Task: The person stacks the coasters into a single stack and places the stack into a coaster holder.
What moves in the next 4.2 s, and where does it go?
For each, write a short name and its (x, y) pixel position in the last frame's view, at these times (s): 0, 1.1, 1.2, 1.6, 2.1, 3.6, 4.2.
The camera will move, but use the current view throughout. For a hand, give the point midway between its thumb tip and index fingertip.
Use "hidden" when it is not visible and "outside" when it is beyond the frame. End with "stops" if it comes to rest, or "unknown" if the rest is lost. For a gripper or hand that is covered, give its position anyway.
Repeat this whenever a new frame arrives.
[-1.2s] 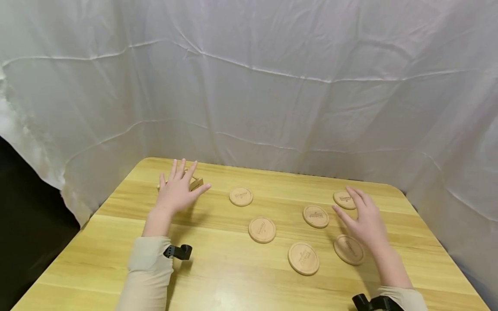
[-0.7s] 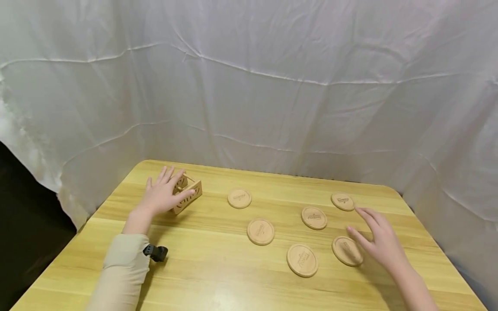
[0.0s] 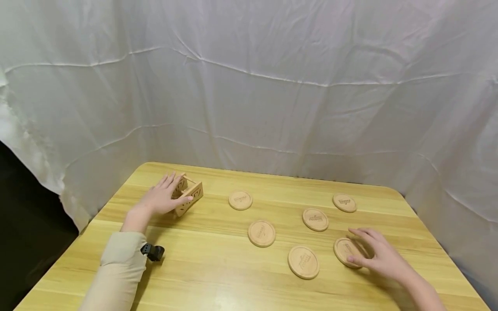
round wooden coaster: (349, 252) (349, 252) (349, 252) (348, 251) (346, 247) (322, 220) (317, 215)
right hand: (350, 243) (348, 251) (348, 251) (347, 251) (345, 247) (323, 220) (319, 214)

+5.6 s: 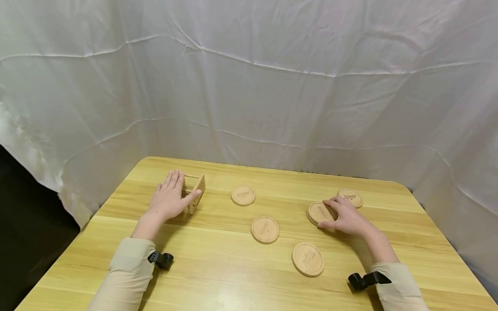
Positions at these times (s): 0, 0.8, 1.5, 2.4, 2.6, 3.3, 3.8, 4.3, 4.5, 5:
round wooden coaster: (308, 259) (308, 259) (308, 259) (308, 259) (308, 259) (308, 259) (307, 259) (309, 257) (311, 252) (316, 244)
right hand: (322, 212) (322, 208) (322, 217) (305, 244) (304, 253) (306, 260) (306, 260) (308, 257) (309, 254) (313, 244)

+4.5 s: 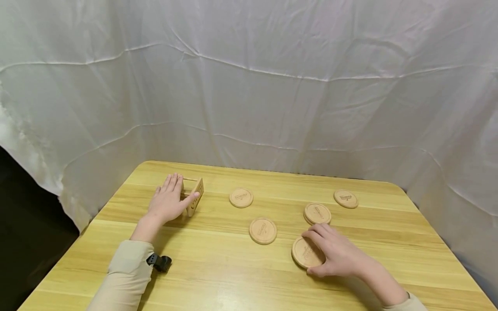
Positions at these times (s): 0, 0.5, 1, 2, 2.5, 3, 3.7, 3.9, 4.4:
round wooden coaster: (308, 252) (313, 243) (318, 234) (321, 211) (321, 208) (319, 211) stops
right hand: (306, 253) (310, 243) (317, 234) (319, 211) (320, 207) (319, 209) stops

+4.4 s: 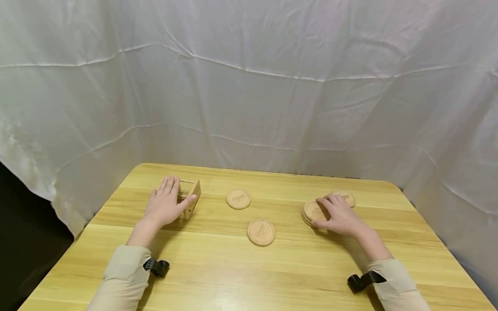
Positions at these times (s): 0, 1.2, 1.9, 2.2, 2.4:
right hand: (316, 211) (320, 206) (339, 194) (345, 188) (344, 186)

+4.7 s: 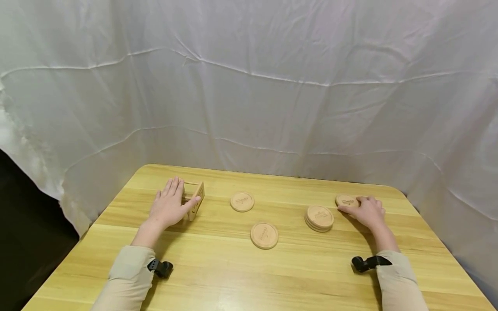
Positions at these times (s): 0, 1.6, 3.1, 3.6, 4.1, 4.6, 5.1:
round wooden coaster: (347, 202) (348, 201) (327, 208) (324, 212) stops
right hand: (349, 201) (349, 201) (328, 208) (325, 211) stops

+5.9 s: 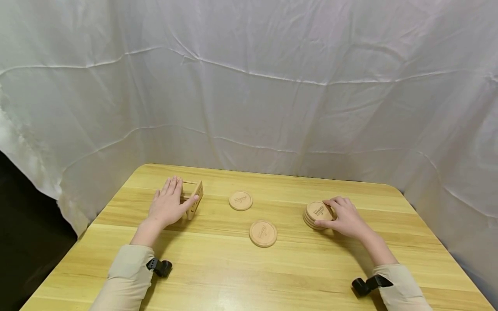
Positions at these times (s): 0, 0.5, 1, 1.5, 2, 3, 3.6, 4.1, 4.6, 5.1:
right hand: (321, 211) (321, 211) (322, 206) (316, 206) (298, 215) (269, 230) (266, 233) stops

